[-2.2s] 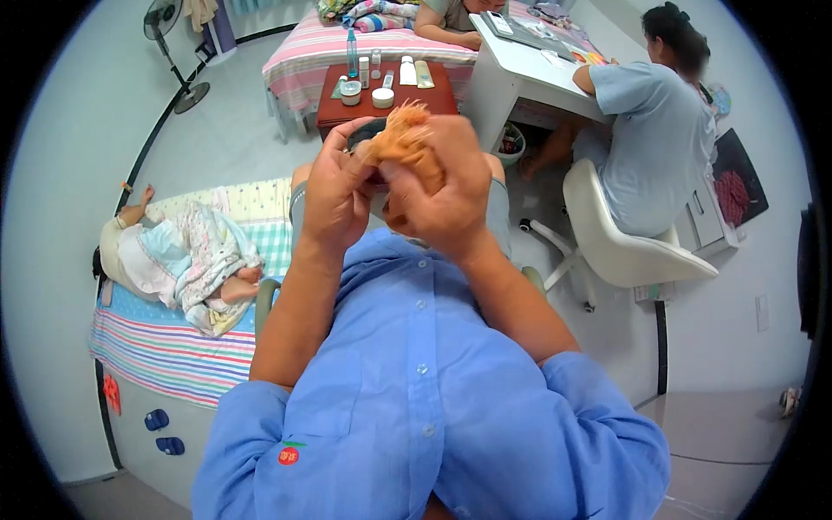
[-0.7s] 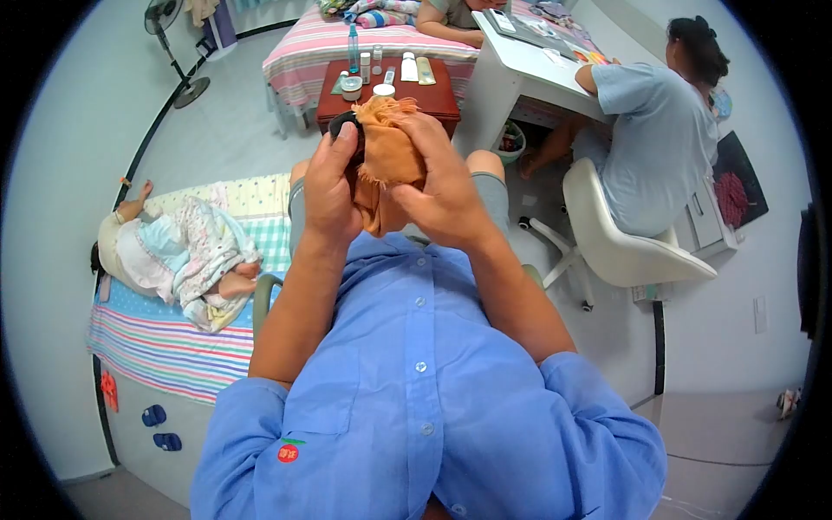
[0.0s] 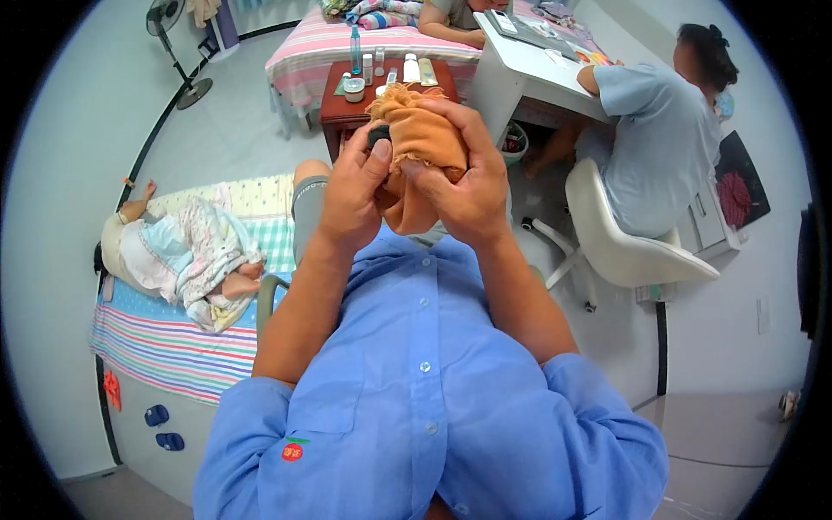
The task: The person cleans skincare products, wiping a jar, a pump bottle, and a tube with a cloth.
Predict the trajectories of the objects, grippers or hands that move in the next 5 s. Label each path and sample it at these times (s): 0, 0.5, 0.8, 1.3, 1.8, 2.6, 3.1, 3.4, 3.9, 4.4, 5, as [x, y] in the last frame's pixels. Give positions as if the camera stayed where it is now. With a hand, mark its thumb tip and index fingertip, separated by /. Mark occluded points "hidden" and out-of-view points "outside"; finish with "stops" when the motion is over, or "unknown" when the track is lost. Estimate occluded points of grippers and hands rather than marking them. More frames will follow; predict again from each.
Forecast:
dark red jar with black lid: [381, 143] [376, 140] [356, 137] [366, 141] [395, 176] [371, 151] [374, 138] [383, 125] [357, 120] [350, 122] [362, 153]
orange fringed cloth: [420, 151] [445, 141] [417, 154] [408, 148] [427, 148] [482, 184] [437, 159] [437, 152] [427, 154] [430, 151] [399, 155]
left hand: [379, 133]/[398, 115] [341, 125]/[382, 111] [315, 120]/[365, 101] [363, 134]/[385, 111] [428, 193]/[415, 131] [338, 130]/[388, 118] [382, 143]/[369, 109] [371, 130]/[370, 94] [317, 113]/[368, 103] [313, 114]/[357, 99] [334, 123]/[378, 112]
right hand: [406, 162]/[422, 105] [447, 139]/[475, 95] [416, 164]/[423, 118] [404, 159]/[404, 120] [419, 152]/[410, 112] [485, 177]/[473, 122] [435, 160]/[437, 112] [435, 133]/[451, 104] [426, 134]/[442, 114] [421, 145]/[444, 115] [394, 159]/[409, 115]

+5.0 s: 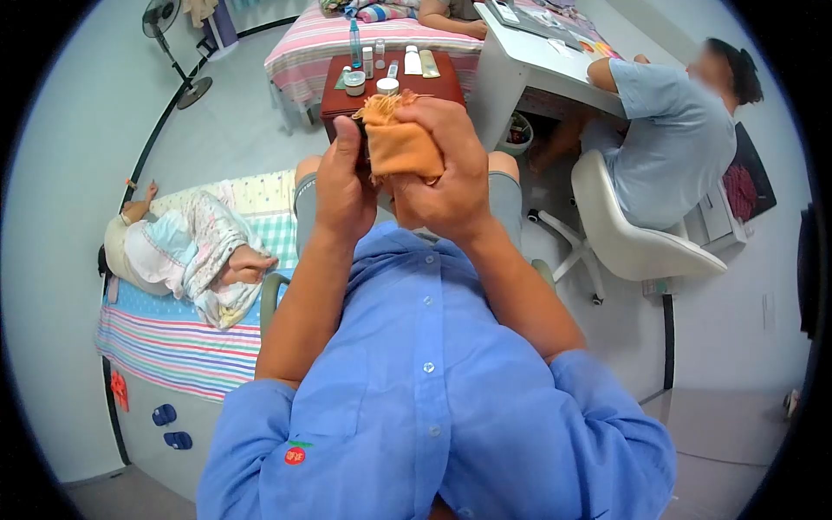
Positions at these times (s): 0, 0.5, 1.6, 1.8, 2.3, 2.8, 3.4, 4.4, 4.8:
dark red jar with black lid: [364, 146] [382, 142] [385, 136] [347, 126] [389, 137] [387, 132] [386, 142] [371, 152] [380, 143]
orange fringed cloth: [402, 147] [436, 148] [455, 144] [451, 154] [451, 144] [445, 148] [449, 145] [420, 153] [433, 153]
left hand: [334, 116]/[380, 103] [379, 137]/[389, 114] [338, 116]/[385, 105] [309, 114]/[360, 97] [392, 141]/[395, 103] [379, 135]/[389, 98] [422, 157]/[388, 101] [344, 113]/[392, 99] [382, 125]/[397, 109]
right hand: [396, 151]/[411, 105] [428, 148]/[439, 101] [454, 133]/[468, 94] [456, 151]/[452, 98] [439, 140]/[451, 98] [436, 143]/[450, 101] [450, 145]/[464, 95] [402, 171]/[421, 89] [424, 158]/[425, 102]

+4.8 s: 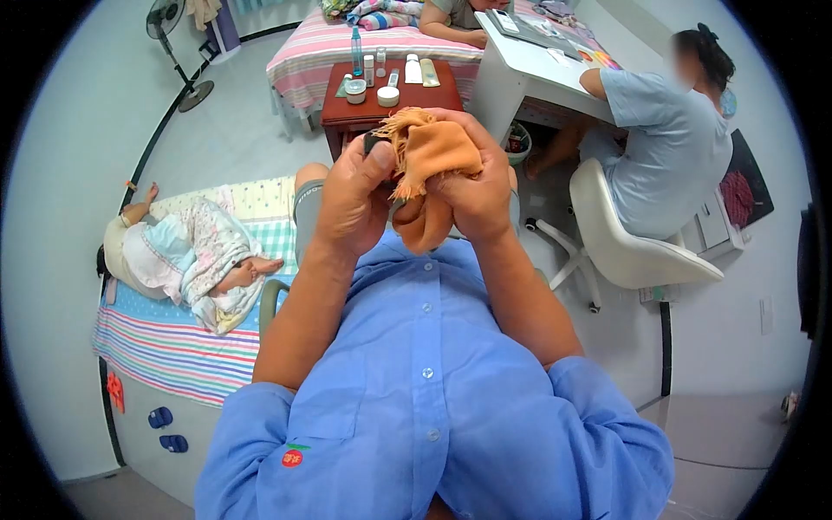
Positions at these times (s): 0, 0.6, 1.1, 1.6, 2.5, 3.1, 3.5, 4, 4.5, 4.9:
dark red jar with black lid: [378, 153] [362, 141] [373, 151] [383, 151] [388, 144] [378, 147] [377, 143] [406, 159] [374, 140] [382, 148]
orange fringed cloth: [430, 164] [425, 164] [418, 166] [422, 165] [447, 159] [414, 156] [416, 153] [457, 156] [442, 160] [430, 157]
left hand: [380, 136]/[395, 119] [323, 125]/[362, 107] [365, 127]/[394, 121] [359, 131]/[390, 120] [373, 138]/[390, 117] [356, 130]/[388, 120] [373, 134]/[380, 118] [430, 177]/[401, 125] [391, 136]/[390, 121] [375, 135]/[392, 126]
right hand: [421, 169]/[422, 113] [419, 165]/[423, 114] [408, 172]/[417, 121] [413, 167]/[423, 118] [447, 150]/[454, 114] [387, 185]/[409, 120] [396, 170]/[406, 131] [436, 161]/[438, 115] [440, 134]/[443, 110] [407, 162]/[422, 128]

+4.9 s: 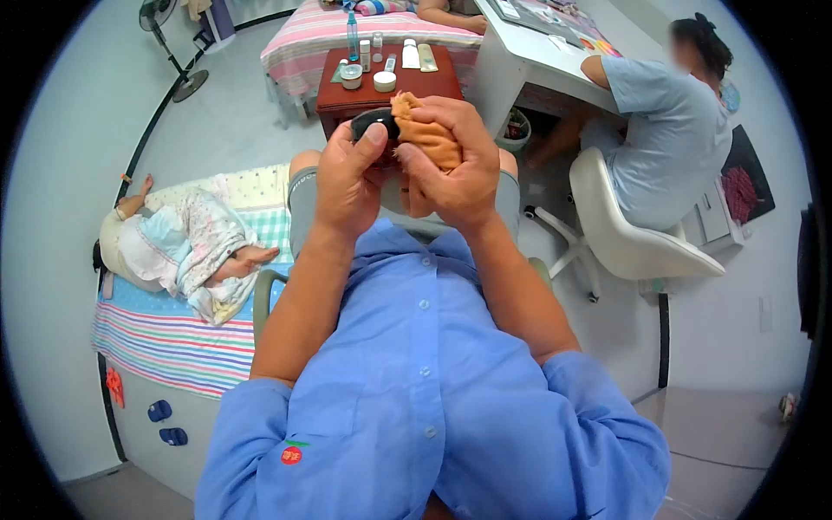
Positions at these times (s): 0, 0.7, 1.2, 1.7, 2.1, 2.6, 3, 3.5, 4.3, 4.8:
dark red jar with black lid: [377, 133] [389, 130] [358, 119] [330, 110] [383, 144] [388, 114] [396, 119] [408, 115] [394, 137] [413, 160]
orange fringed cloth: [428, 142] [451, 128] [387, 121] [413, 139] [420, 127] [437, 133] [446, 153] [444, 168] [445, 128] [444, 129]
left hand: [370, 119]/[387, 110] [355, 109]/[386, 97] [350, 112]/[382, 100] [295, 104]/[329, 87] [360, 105]/[394, 96] [389, 112]/[398, 88] [435, 138]/[380, 73] [434, 147]/[402, 78] [383, 121]/[405, 110] [432, 177]/[413, 114]
right hand: [403, 147]/[419, 111] [454, 96]/[474, 74] [376, 150]/[397, 93] [403, 135]/[436, 101] [392, 129]/[421, 100] [416, 125]/[446, 94] [454, 110]/[441, 97] [456, 111]/[428, 102] [408, 142]/[432, 100] [422, 111]/[416, 96]

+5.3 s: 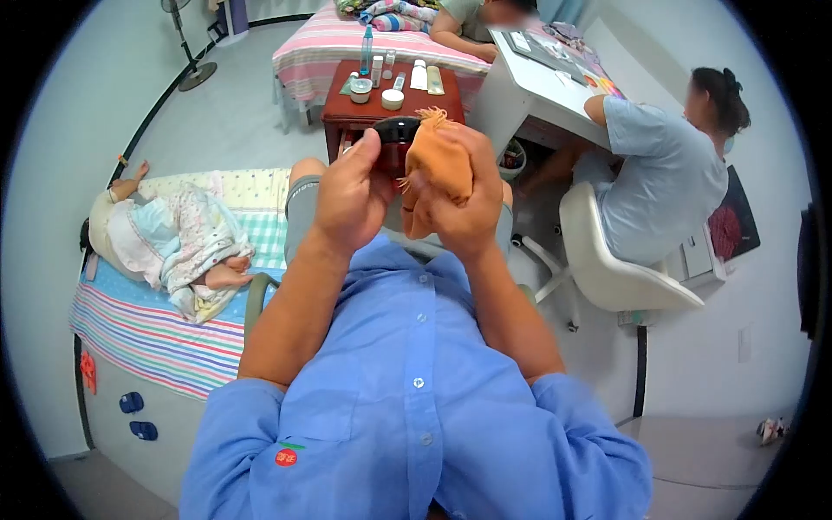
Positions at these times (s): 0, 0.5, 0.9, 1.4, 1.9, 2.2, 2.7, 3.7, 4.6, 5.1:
dark red jar with black lid: [397, 144] [396, 152] [422, 148] [419, 149] [405, 144] [397, 151] [427, 156] [412, 171] [436, 184] [434, 164]
orange fringed cloth: [438, 165] [426, 169] [458, 164] [459, 166] [448, 168] [450, 173] [455, 196] [459, 179] [481, 175] [461, 196]
left hand: [358, 123]/[396, 115] [371, 131]/[406, 117] [410, 145]/[412, 119] [391, 134]/[419, 125] [429, 164]/[396, 109] [416, 163]/[396, 125] [453, 186]/[426, 107] [392, 138]/[421, 130] [430, 167]/[444, 150] [446, 194]/[425, 123]
right hand: [416, 167]/[443, 131] [407, 177]/[425, 130] [444, 158]/[469, 123] [434, 162]/[463, 120] [443, 154]/[456, 116] [431, 170]/[453, 123] [466, 149]/[453, 133] [442, 164]/[456, 132] [472, 151]/[477, 128] [474, 145]/[450, 129]

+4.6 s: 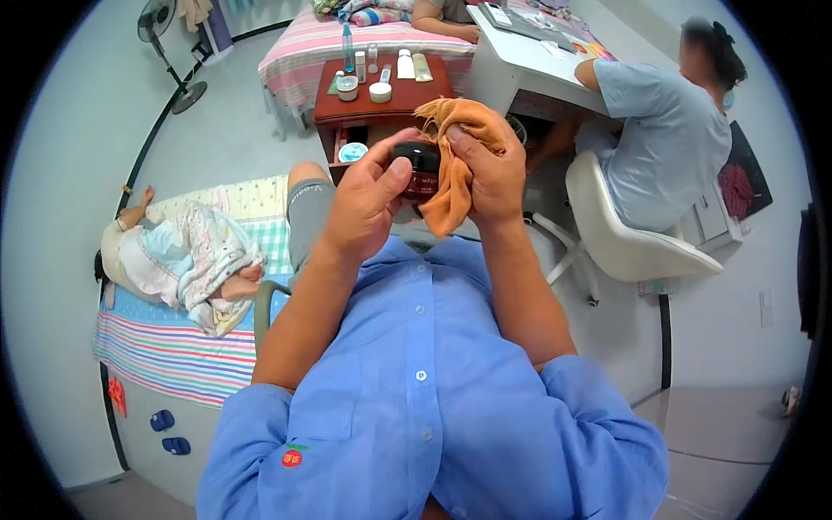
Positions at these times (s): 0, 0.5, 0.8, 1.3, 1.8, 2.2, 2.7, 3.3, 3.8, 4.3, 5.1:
dark red jar with black lid: [416, 170] [407, 150] [356, 139] [374, 142] [389, 144] [369, 144] [380, 140] [399, 144] [385, 141] [336, 153] [397, 120]
orange fringed cloth: [460, 155] [444, 179] [436, 159] [437, 161] [435, 170] [413, 157] [426, 161] [451, 153] [419, 165] [384, 95] [421, 133]
left hand: [404, 154]/[422, 135] [423, 178]/[393, 110] [327, 127]/[361, 116] [389, 150]/[365, 103] [411, 157]/[390, 110] [370, 140]/[389, 121] [356, 131]/[381, 105] [387, 133]/[381, 109] [383, 129]/[385, 126] [310, 141]/[341, 139] [404, 118]/[394, 108]
right hand: [447, 131]/[449, 107] [448, 124]/[424, 113] [413, 148]/[434, 106] [441, 125]/[443, 92] [428, 133]/[425, 111] [396, 172]/[395, 129] [412, 148]/[427, 109] [453, 122]/[451, 103] [408, 136]/[410, 131] [366, 78]/[362, 78] [430, 107]/[410, 109]

